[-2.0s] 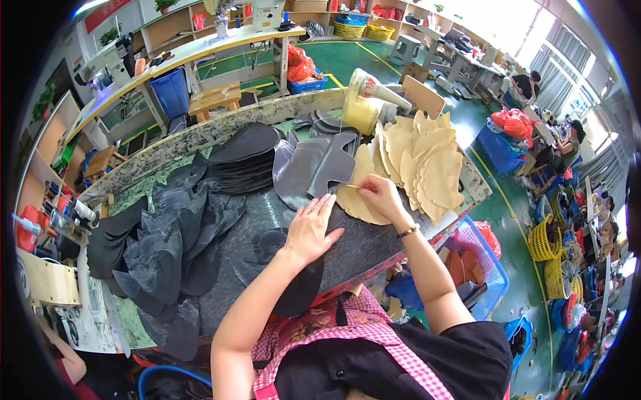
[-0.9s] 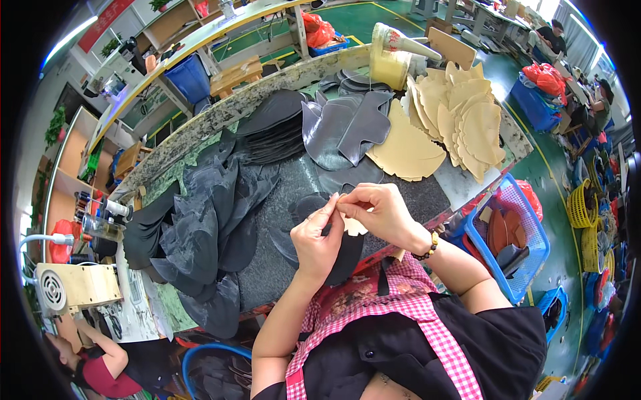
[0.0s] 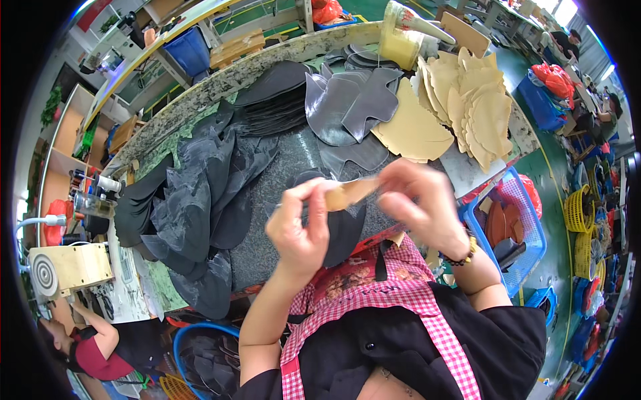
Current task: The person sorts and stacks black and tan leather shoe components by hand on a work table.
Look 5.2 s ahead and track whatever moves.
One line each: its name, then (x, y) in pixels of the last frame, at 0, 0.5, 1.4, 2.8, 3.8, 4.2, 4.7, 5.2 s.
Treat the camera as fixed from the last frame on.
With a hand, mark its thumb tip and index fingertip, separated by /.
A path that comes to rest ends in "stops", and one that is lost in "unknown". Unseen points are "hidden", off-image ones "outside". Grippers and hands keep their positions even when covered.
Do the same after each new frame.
white serrated reinforcement piece with tan backing: (339, 193) (293, 204) (324, 238) hidden (300, 244) stops
black leather lining piece: (373, 103) (373, 103) (373, 103) (357, 220) (336, 199) (315, 238) (335, 245) (346, 214)
tan backing paper: (359, 189) (407, 252) hidden hidden hidden hidden hidden hidden
left hand: (323, 190)/(321, 185) (288, 197)/(287, 198) (302, 234)/(280, 223) (319, 221)/(318, 203) (325, 169)/(329, 157) (354, 287)/(365, 275) (346, 286)/(362, 278) (301, 240)/(330, 205)
right hand: (377, 200)/(385, 188) (419, 262)/(417, 231) (353, 197)/(372, 173) (329, 219)/(329, 212) (436, 267)/(446, 260) (362, 207)/(332, 200) (355, 232)/(341, 212) (377, 246)/(372, 190)

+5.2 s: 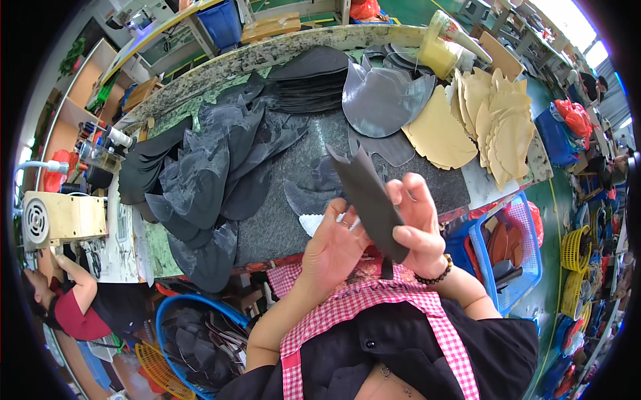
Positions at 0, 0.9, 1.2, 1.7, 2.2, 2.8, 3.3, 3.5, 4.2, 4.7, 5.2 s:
black leather lining piece: (369, 203) (372, 227) (349, 208) (343, 211) (345, 242) (341, 209) (337, 206) (339, 210) (355, 204) stops
white serrated reinforcement piece with tan backing: hidden hidden hidden hidden hidden hidden hidden (446, 133) (436, 132) (355, 191) (372, 218)
glue-coated black shoe upper: hidden hidden hidden hidden hidden hidden hidden hidden (288, 169) (289, 152) (289, 152)
left hand: (322, 220)/(353, 192) (337, 211)/(372, 206) (336, 219)/(325, 179) (330, 244)/(252, 176) (301, 237)/(298, 232) (305, 215)/(298, 223) (302, 218)/(303, 197) (290, 210)/(289, 186) (322, 226)/(315, 212) (338, 184)/(336, 171) (336, 192)/(349, 186)
right hand: (402, 236)/(403, 181) (388, 243)/(388, 233) (385, 246)/(390, 234) (400, 241)/(407, 199) (386, 225)/(388, 218) (371, 197)/(386, 181) (328, 263)/(314, 212) (343, 204)/(345, 167) (430, 144)/(441, 145) (375, 191)/(381, 180) (354, 201)/(351, 198)

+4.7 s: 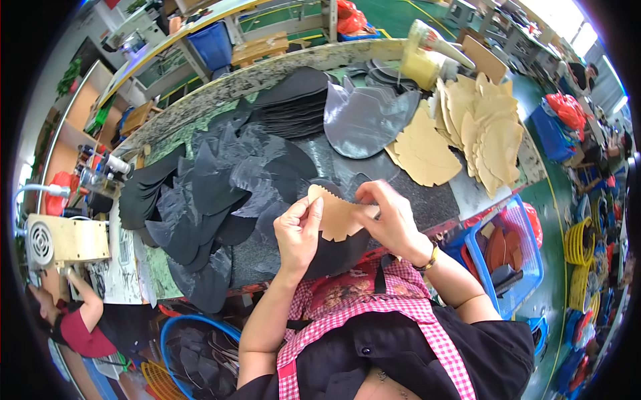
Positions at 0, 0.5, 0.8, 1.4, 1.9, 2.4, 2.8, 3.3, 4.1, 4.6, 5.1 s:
white serrated reinforcement piece with tan backing: (339, 215) (359, 241) (305, 227) (297, 261) (300, 268) (311, 258) (301, 259) stops
black leather lining piece: hidden hidden hidden hidden (358, 126) (362, 126) (335, 158) (334, 237) (311, 217) (343, 228) (333, 258)
left hand: (324, 208)/(322, 195) (321, 217)/(333, 210) (271, 190)/(286, 196) (291, 280)/(291, 259) (284, 277)/(275, 282) (309, 285)/(313, 273) (320, 241)/(320, 225) (309, 226)/(309, 197) (282, 176)/(280, 173) (370, 309)/(364, 283) (299, 261)/(292, 259)
right hand: (360, 212)/(365, 201) (338, 224)/(336, 222) (403, 289)/(399, 284) (328, 241)/(331, 233) (321, 257)/(326, 239) (357, 164)/(360, 148) (348, 183)/(348, 177) (313, 220)/(311, 223) (399, 285)/(413, 285) (383, 216)/(353, 211) (375, 224)/(376, 222)

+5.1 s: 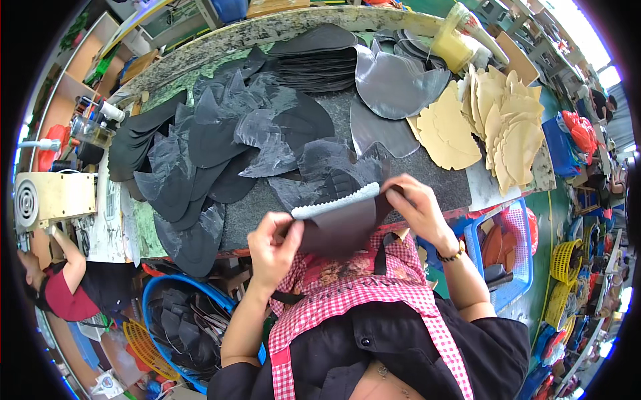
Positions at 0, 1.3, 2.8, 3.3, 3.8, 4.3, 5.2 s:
glue-coated black shoe upper: (283, 132) (267, 117) (230, 120) stops
black leather lining piece: (339, 228) (325, 200) stops
white serrated reinforcement piece with tan backing: hidden (452, 136) (365, 166) (350, 169) (387, 167) (322, 169) (328, 197)
black leather lining piece: hidden hidden hidden hidden hidden (389, 132) (366, 129)
left hand: (299, 226)/(292, 223) (210, 148)/(221, 124) (319, 147)/(329, 148) (323, 167)/(342, 167) (341, 194)/(354, 187) (319, 169)/(318, 168) (303, 194)/(285, 182)
right hand: (386, 198)/(388, 196) (354, 193)/(354, 161) (378, 238)/(376, 240) (370, 232)/(371, 231) (364, 206)/(369, 198) (408, 271)/(389, 233) (371, 144)/(388, 129)

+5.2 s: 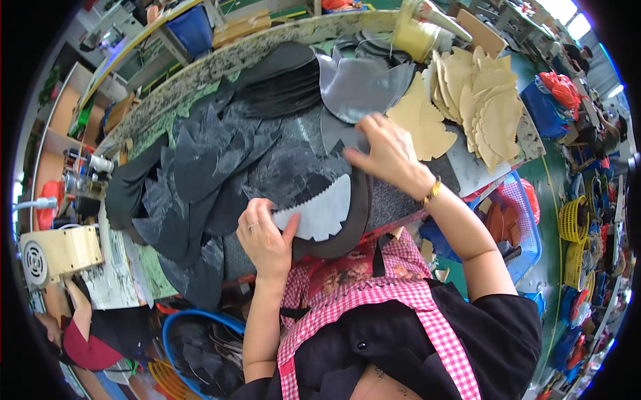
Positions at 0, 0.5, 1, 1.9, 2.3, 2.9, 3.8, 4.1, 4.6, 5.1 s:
white serrated reinforcement piece with tan backing: (319, 213) hidden hidden (281, 223) (281, 223) (281, 223) hidden hidden hidden hidden
black leather lining piece: (346, 138) (341, 201) (339, 213) (352, 209) (321, 206) (335, 212) (318, 198) (309, 202) (323, 208) (323, 199)
left hand: (296, 214)/(276, 205) (311, 187)/(311, 169) (302, 204)/(303, 183) (348, 194)/(358, 172) (353, 262)/(372, 242) (297, 257)/(285, 242) (285, 198)/(281, 206) (286, 201)/(278, 210) (294, 226)/(288, 197) (271, 213)/(267, 185)
right hand: (353, 152)/(367, 134) (331, 170)/(332, 172) (312, 190)/(307, 198) (423, 255)/(381, 245) (356, 173)/(330, 185) (398, 215)/(397, 198) (358, 182)/(370, 181) (317, 234)/(299, 190) (315, 215)/(301, 176) (337, 280)/(301, 256)

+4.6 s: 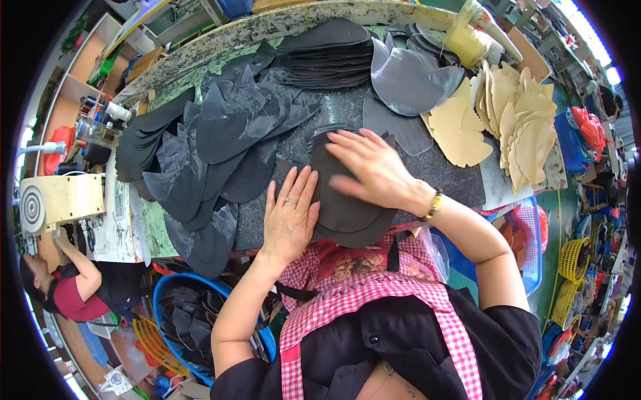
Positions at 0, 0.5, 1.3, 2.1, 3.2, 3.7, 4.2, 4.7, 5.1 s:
black leather lining piece: (346, 190) (348, 180) (337, 180) stops
glue-coated black shoe upper: hidden hidden (231, 115) (234, 109) (350, 156) stops
white serrated reinforcement piece with tan backing: hidden (458, 125) (450, 119) (475, 130) (405, 177) (362, 171) (360, 202) (338, 192) (364, 198)
left hand: (312, 203)/(312, 173) (292, 186)/(292, 157) (236, 129)/(233, 127) (231, 128)/(225, 124) (374, 160)/(379, 134) (332, 135)/(347, 138) (310, 187)/(313, 168) (313, 186)/(296, 170) (337, 204)/(345, 182)
right hand: (337, 195)/(330, 153) (347, 265)/(315, 235) (426, 125)/(457, 117) (474, 126)/(473, 111) (383, 158)/(379, 154) (402, 245)/(403, 243) (389, 200)/(383, 185) (359, 194)/(374, 177) (409, 105)/(413, 104)

